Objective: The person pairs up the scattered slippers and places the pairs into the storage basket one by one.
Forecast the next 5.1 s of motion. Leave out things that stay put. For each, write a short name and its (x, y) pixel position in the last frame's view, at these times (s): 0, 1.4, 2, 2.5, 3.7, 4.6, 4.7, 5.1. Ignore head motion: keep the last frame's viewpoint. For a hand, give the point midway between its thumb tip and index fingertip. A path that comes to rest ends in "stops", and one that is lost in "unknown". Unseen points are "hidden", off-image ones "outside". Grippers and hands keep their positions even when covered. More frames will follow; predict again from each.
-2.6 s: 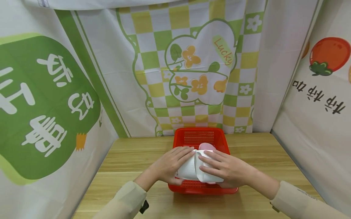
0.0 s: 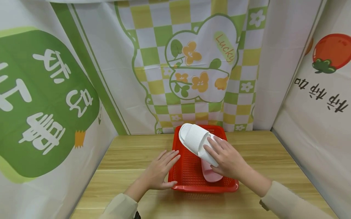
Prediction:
pair of white slippers: (201, 144) (197, 145) (196, 144) (195, 145) (191, 150) (190, 154) stops
left hand: (174, 166) (171, 173) stops
right hand: (202, 155) (195, 153) (193, 152) (191, 151) (185, 154) (181, 154) stops

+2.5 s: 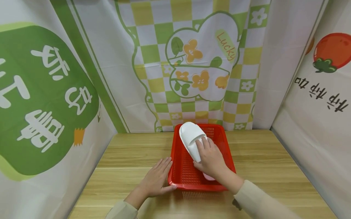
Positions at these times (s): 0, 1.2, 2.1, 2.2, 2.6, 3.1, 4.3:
pair of white slippers: (195, 144) (191, 149) (190, 153) (190, 153) (191, 153) (190, 154) (190, 158)
right hand: (191, 150) (185, 153) (181, 153) (181, 153) (181, 153) (180, 154) (178, 156)

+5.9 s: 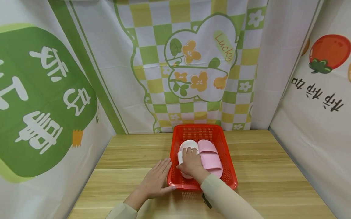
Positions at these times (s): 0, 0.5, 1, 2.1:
right hand: (176, 157) (177, 157) (178, 155) (181, 150)

